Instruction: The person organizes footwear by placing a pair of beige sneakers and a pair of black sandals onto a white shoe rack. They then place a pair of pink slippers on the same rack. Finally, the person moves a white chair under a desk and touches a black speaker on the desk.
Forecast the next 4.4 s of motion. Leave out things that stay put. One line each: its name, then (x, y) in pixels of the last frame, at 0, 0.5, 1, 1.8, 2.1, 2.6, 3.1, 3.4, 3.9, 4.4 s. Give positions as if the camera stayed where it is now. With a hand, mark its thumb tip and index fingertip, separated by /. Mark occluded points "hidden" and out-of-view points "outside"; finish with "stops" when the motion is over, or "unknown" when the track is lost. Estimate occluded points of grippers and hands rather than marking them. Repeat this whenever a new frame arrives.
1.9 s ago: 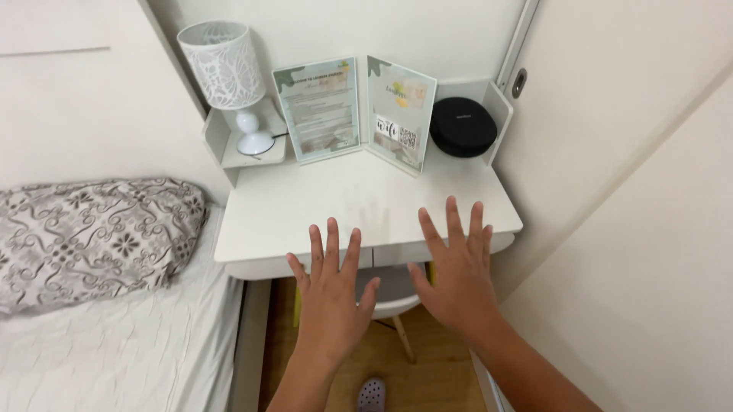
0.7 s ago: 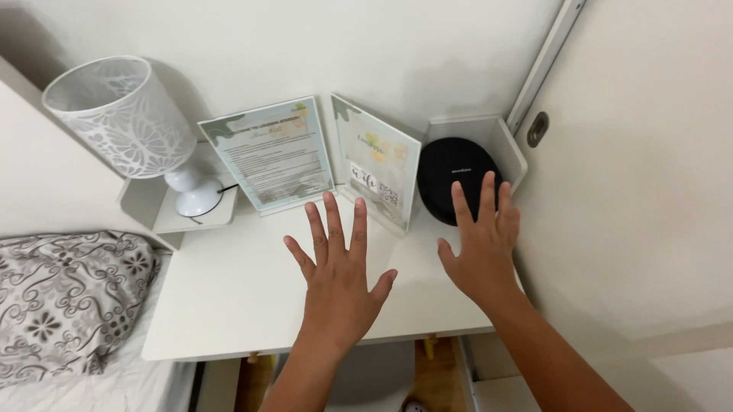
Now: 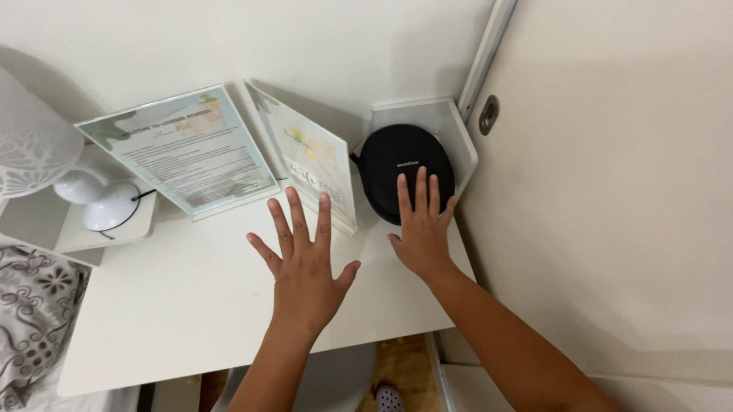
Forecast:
black round zip case: (405, 172) (405, 172) (405, 172) (407, 194) (423, 224) (442, 271) (421, 246) (420, 241) (419, 221) (418, 219)
left hand: (359, 266)/(324, 191) (359, 262)/(326, 193) (390, 257)/(372, 199) (406, 237)/(378, 217) (424, 280)/(396, 251) (435, 327)/(405, 294) (418, 315)/(387, 266) (401, 325)/(406, 271) (402, 296)/(410, 245) (410, 289)/(410, 230)
right hand: (389, 236)/(403, 176) (393, 236)/(400, 182) (403, 231)/(410, 178) (431, 216)/(441, 210) (449, 252)/(462, 239) (469, 299)/(482, 291) (434, 283)/(456, 261) (433, 315)/(422, 264) (439, 287)/(422, 238) (445, 271)/(423, 224)

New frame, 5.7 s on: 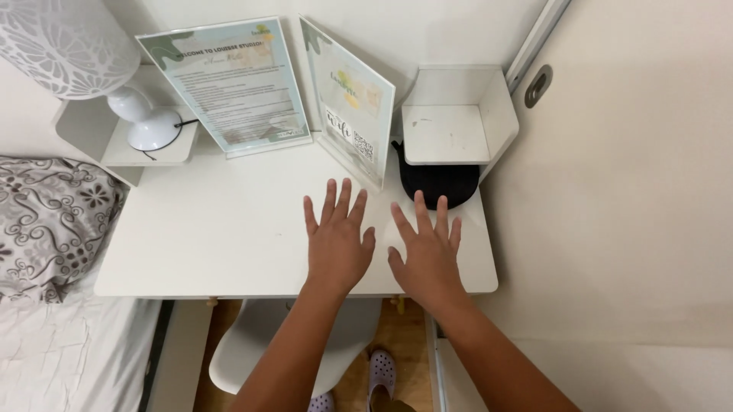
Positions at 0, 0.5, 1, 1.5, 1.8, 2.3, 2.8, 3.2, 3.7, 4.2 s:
left hand: (369, 231)/(362, 192) (315, 253)/(307, 203) (294, 269)/(288, 214) (254, 286)/(237, 228) (119, 340)/(37, 276) outside unknown
right hand: (391, 252)/(395, 205) (347, 270)/(358, 218) (324, 287)/(336, 229) (276, 305)/(272, 238) (172, 350)/(145, 274) outside unknown

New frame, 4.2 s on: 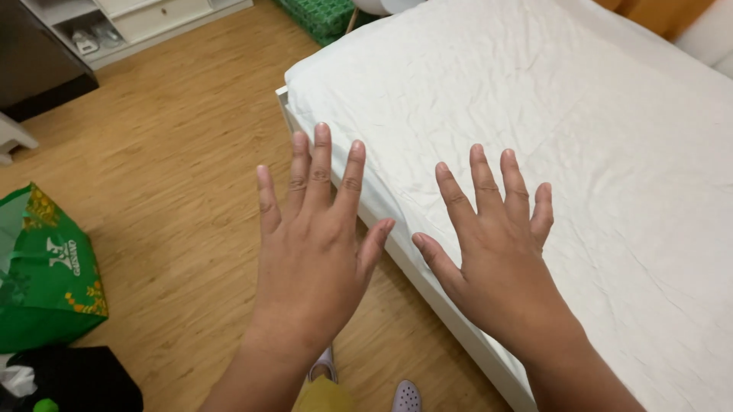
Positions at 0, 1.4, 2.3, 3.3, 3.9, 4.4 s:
left hand: (393, 223)/(355, 146) outside outside outside outside outside
right hand: (415, 241)/(441, 172) outside outside outside outside outside

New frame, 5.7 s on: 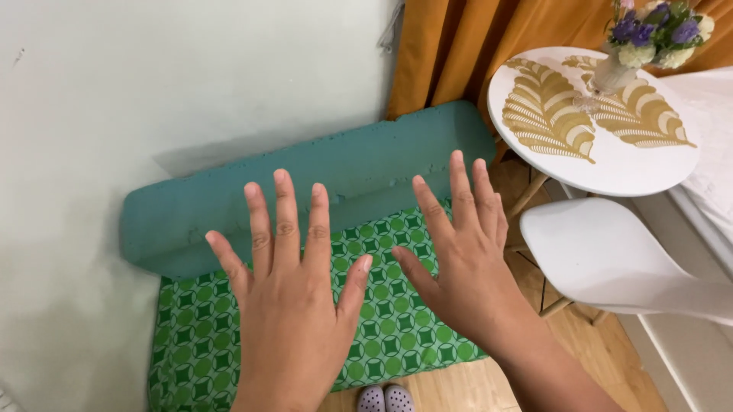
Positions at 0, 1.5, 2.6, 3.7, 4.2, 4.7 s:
long teal foam cushion: (332, 183) (332, 183) (332, 183) (332, 183) (332, 183) (291, 102)
left hand: (366, 261)/(315, 190) (315, 175)/(270, 113) (301, 84)/(268, 21) (324, 99)/(306, 65) (306, 98)/(303, 84) (298, 98)/(289, 80)
right hand: (398, 251)/(419, 181) (362, 179)/(384, 114) (321, 98)/(345, 35) (346, 102)/(364, 66) (331, 103)/(344, 70) (317, 103)/(332, 77)

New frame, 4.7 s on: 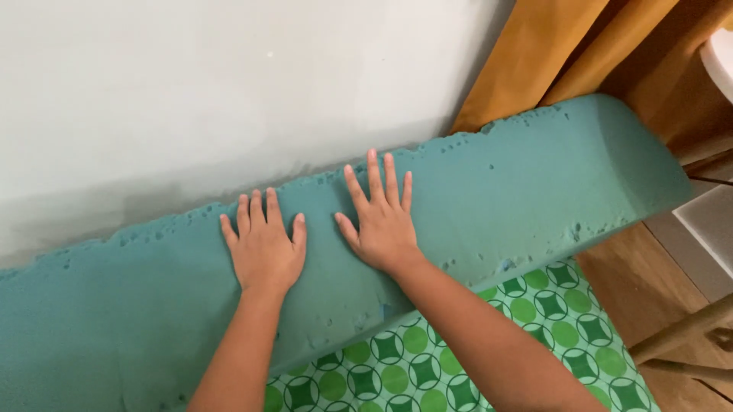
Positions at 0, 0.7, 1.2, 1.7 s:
long teal foam cushion: (321, 269) (354, 324) (360, 315) (366, 314)
left hand: (298, 218)/(266, 190) (337, 282)/(293, 261) (374, 329)/(341, 340) (380, 317)/(348, 329)
right hand: (338, 218)/(350, 167) (350, 254)/(365, 215) (378, 294)/(404, 287) (383, 287)/(406, 279)

